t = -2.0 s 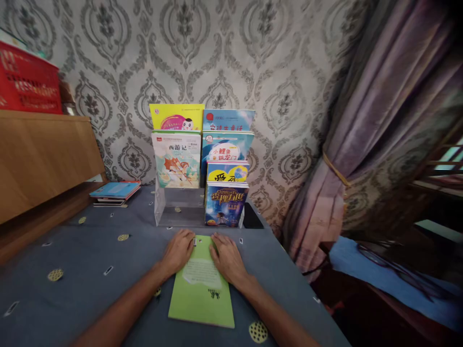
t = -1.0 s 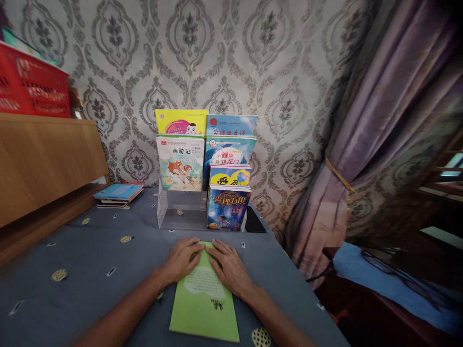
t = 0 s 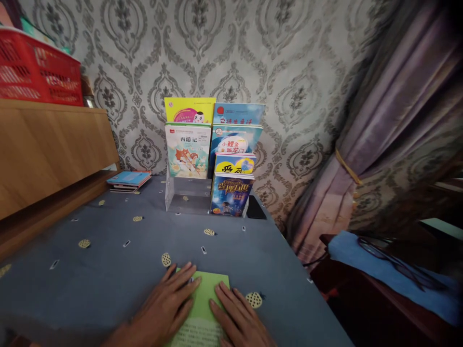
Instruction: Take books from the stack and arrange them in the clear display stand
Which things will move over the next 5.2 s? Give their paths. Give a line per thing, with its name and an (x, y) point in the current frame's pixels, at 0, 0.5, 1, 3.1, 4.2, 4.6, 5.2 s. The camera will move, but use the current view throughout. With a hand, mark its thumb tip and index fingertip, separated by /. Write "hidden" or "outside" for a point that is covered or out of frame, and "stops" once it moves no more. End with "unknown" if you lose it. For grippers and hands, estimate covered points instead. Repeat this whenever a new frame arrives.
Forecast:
green-backed book with a boy playing guitar on the cover: (203, 320) (198, 317) (201, 307) (203, 230) (184, 222) (177, 218) (181, 181)
left hand: (188, 299)/(203, 279) (164, 336)/(188, 302) (174, 295)/(188, 281) unknown

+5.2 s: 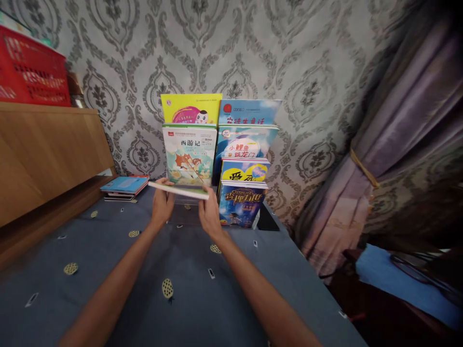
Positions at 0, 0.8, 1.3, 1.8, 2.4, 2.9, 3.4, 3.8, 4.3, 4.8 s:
green-backed book with a boy playing guitar on the cover: (181, 192) (188, 181) (187, 179) (187, 177) (186, 177) (185, 179) (184, 183) stops
left hand: (173, 190)/(170, 182) (171, 178)/(170, 175) (171, 175)/(169, 174) (171, 175)/(169, 170) (171, 178)/(169, 170) (169, 181)/(168, 174) (168, 185)/(167, 177) (163, 190)/(163, 181) unknown
right hand: (202, 199)/(200, 184) (200, 194)/(208, 177) (199, 193)/(206, 177) (197, 192)/(204, 176) (199, 191)/(205, 175) (201, 193)/(204, 177) (199, 195)/(205, 178) (198, 201)/(206, 183) (184, 237)/(177, 217) unknown

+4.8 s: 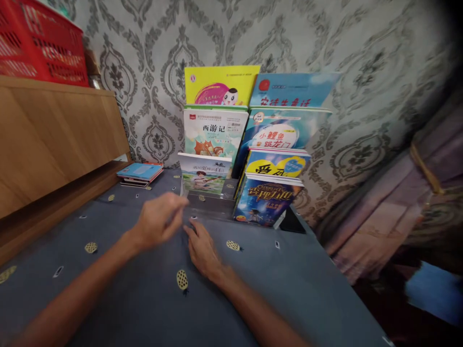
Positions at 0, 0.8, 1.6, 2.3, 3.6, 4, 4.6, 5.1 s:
light blue paperback book: (139, 171) (139, 172) (135, 179) (143, 230) (221, 271) (223, 271) stops
left hand: (174, 216)/(180, 210) (147, 185)/(145, 178) (130, 193)/(135, 186) (151, 242)/(154, 234) (198, 244)/(201, 230) (208, 250)/(214, 237) (202, 242)/(200, 236) (203, 245)/(204, 239)

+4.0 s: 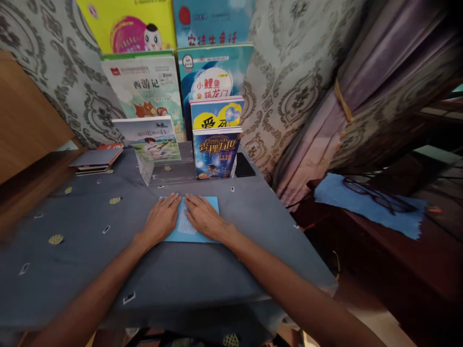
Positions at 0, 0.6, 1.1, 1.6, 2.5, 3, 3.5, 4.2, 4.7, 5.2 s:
light blue paperback book: (187, 219) (188, 219) (188, 220) (189, 220) (189, 223) (191, 223) (190, 229) stops
left hand: (175, 208)/(181, 198) (169, 204)/(169, 200) (170, 205)/(173, 201) (176, 206)/(179, 200) (186, 246)/(197, 223) (168, 237)/(178, 207) (176, 220)/(186, 208) (197, 201)/(203, 194) (196, 200)/(200, 191) (195, 199)/(196, 193)
right hand: (185, 210)/(181, 201) (206, 203)/(203, 194) (213, 200)/(210, 192) (215, 198)/(210, 192) (214, 197)/(214, 202) (205, 214)/(215, 219) (206, 213)/(219, 224) (207, 199)/(201, 195) (210, 198)/(202, 193) (213, 198)/(200, 190)

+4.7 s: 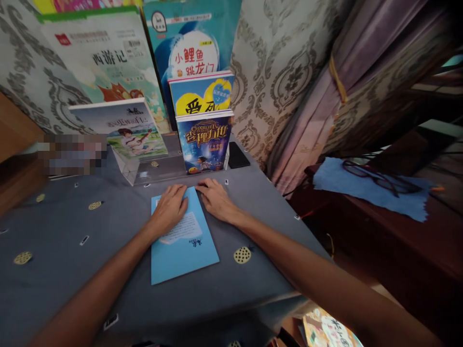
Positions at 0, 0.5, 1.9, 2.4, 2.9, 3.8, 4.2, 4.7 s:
left hand: (186, 197)/(190, 188) (185, 196)/(187, 190) (184, 196)/(188, 188) (188, 199)/(195, 190) (159, 205)/(167, 196) (189, 209)/(195, 198) (211, 261)/(215, 240) (212, 265)/(214, 250)

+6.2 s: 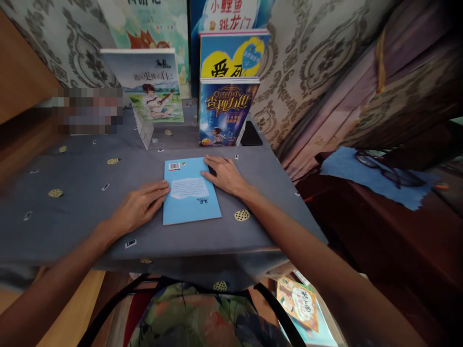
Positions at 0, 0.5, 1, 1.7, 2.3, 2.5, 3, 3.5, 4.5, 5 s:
left hand: (165, 198)/(173, 190) (160, 234)/(178, 225) (197, 233)/(208, 225) (209, 222)/(215, 217) (199, 165)/(203, 166) (198, 164)/(204, 164) (198, 163)/(204, 161) (199, 163)/(203, 162) (203, 182)/(208, 179) (199, 227)/(216, 223)
right hand: (202, 172)/(201, 161) (203, 172)/(201, 163) (210, 202)/(203, 189) (224, 228)/(208, 213) (222, 224)/(208, 214) (213, 202)/(204, 195) (206, 166)/(198, 161) (206, 170)/(199, 164) (226, 228)/(211, 218) (224, 229)/(209, 217)

